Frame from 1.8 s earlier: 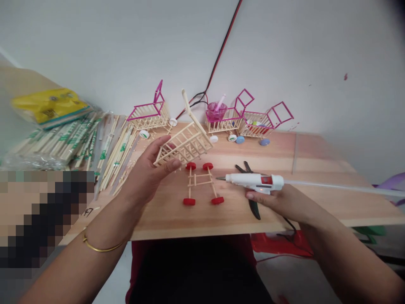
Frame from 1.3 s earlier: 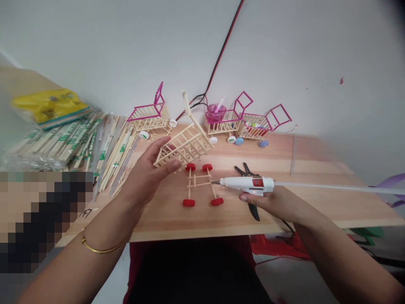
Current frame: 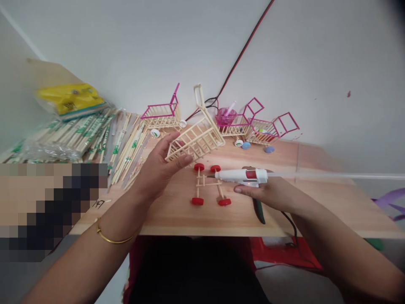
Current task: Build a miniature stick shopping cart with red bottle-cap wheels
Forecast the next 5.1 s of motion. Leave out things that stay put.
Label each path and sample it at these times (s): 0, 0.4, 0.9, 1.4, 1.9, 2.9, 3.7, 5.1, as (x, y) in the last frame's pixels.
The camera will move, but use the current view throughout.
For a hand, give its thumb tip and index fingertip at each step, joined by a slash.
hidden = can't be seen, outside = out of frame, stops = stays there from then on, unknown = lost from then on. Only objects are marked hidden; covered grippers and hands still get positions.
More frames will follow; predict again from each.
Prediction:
plain wooden stick cart basket: (197, 141) (198, 141) (197, 141) (197, 140) (197, 141) (199, 143) (199, 145) (215, 174)
white hot glue gun: (243, 176) (237, 175) (235, 177) (243, 180) (238, 183) (259, 183) (256, 179) (279, 173)
left hand: (191, 157)/(183, 134) (192, 159)/(183, 134) (191, 159)/(183, 134) (191, 158)/(183, 133) (191, 159)/(183, 134) (193, 159)/(184, 135) (195, 161)/(186, 137) (211, 196)/(203, 162)
right hand: (235, 187)/(235, 187) (229, 184)/(229, 184) (227, 185)/(234, 186) (232, 190)/(239, 191) (230, 191)/(229, 189) (249, 192)/(246, 188) (247, 187)/(243, 185) (287, 181)/(288, 170)

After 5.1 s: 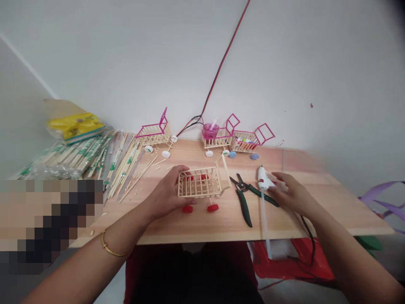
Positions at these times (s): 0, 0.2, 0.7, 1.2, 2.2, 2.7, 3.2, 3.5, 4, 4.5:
left hand: (197, 203)/(190, 173) (197, 203)/(191, 174) (195, 203)/(191, 175) (196, 204)/(192, 173) (195, 200)/(191, 169) (195, 201)/(190, 163) (195, 200)/(190, 164) (196, 203)/(190, 162) (194, 208)/(184, 158) (197, 209)/(185, 159)
right hand: (272, 186)/(272, 175) (255, 187)/(255, 169) (217, 200)/(213, 173) (217, 200)/(214, 178) (218, 201)/(210, 171) (216, 201)/(210, 171) (216, 200)/(210, 173) (216, 202)/(211, 170) (223, 214)/(225, 186) (215, 215)/(216, 207)

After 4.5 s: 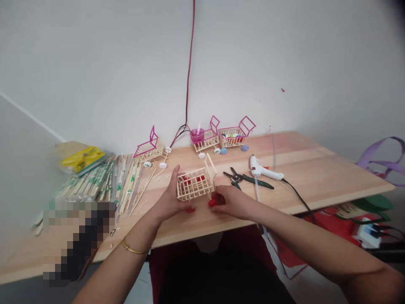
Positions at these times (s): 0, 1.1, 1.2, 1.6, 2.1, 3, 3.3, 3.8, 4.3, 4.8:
plain wooden stick cart basket: (195, 183) (191, 182) (190, 183) (190, 183) (202, 178) (201, 178) (199, 180) (200, 185) stops
left hand: (196, 206)/(178, 165) (188, 203)/(172, 164) (188, 202)/(173, 165) (188, 204)/(173, 165) (189, 208)/(176, 165) (191, 203)/(181, 164) (188, 204)/(179, 166) (188, 207)/(184, 170) (185, 198)/(186, 175) (185, 197)/(188, 174)
right hand: (214, 209)/(214, 201) (208, 210)/(212, 208) (206, 211)/(210, 209) (206, 211)/(211, 209) (225, 192)/(220, 190) (218, 194)/(217, 190) (216, 195)/(214, 190) stops

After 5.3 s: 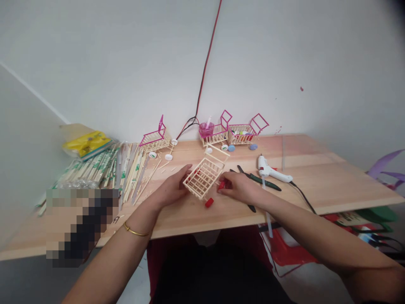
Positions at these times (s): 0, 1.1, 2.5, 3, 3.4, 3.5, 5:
plain wooden stick cart basket: (204, 177) (200, 175) (199, 176) (199, 175) (199, 175) (199, 176) (198, 165)
stick chassis with red bottle-cap wheels: (205, 185) (202, 184) (200, 185) (200, 185) (201, 185) (200, 185) (198, 174)
left hand: (193, 189)/(195, 165) (182, 176)/(179, 160) (192, 193)/(185, 156) (192, 193)/(185, 157) unknown
right hand: (220, 191)/(221, 186) (216, 203)/(219, 195) unknown

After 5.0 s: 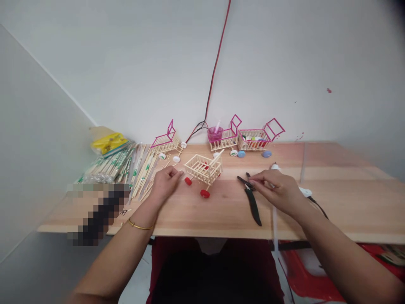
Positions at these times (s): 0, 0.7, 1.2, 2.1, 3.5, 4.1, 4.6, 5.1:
left hand: (181, 172)/(177, 178) (195, 181)/(185, 187) (211, 201)/(197, 195) (189, 193)/(186, 188) (191, 196)/(193, 178) (193, 195)/(194, 176) (192, 195)/(193, 177) (192, 200)/(188, 182)
right hand: (252, 181)/(251, 183) (245, 183)/(247, 186) (224, 180)/(221, 172) (214, 186)/(212, 181) (214, 186)/(212, 180) (217, 186)/(213, 179) (217, 185)/(213, 178) (217, 182)/(213, 177)

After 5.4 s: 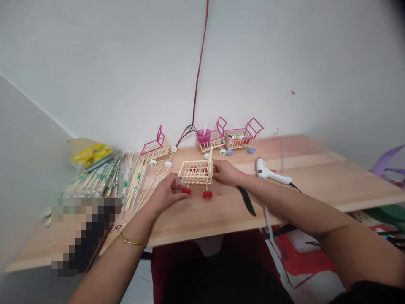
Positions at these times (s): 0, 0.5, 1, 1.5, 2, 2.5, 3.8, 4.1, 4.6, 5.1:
left hand: (189, 195)/(175, 188) (184, 189)/(176, 166) (190, 187)/(183, 155) (190, 187)/(187, 160) (190, 187)/(192, 166) (191, 187)/(192, 169) (193, 187)/(191, 170) (194, 189)/(187, 166) (193, 191)/(183, 163) unknown
right hand: (211, 175)/(207, 172) (216, 181)/(214, 158) (206, 184)/(205, 157) (207, 185)/(205, 159) (210, 189)/(212, 174) (212, 190)/(211, 175) (210, 187)/(206, 173) (209, 187)/(205, 174) stops

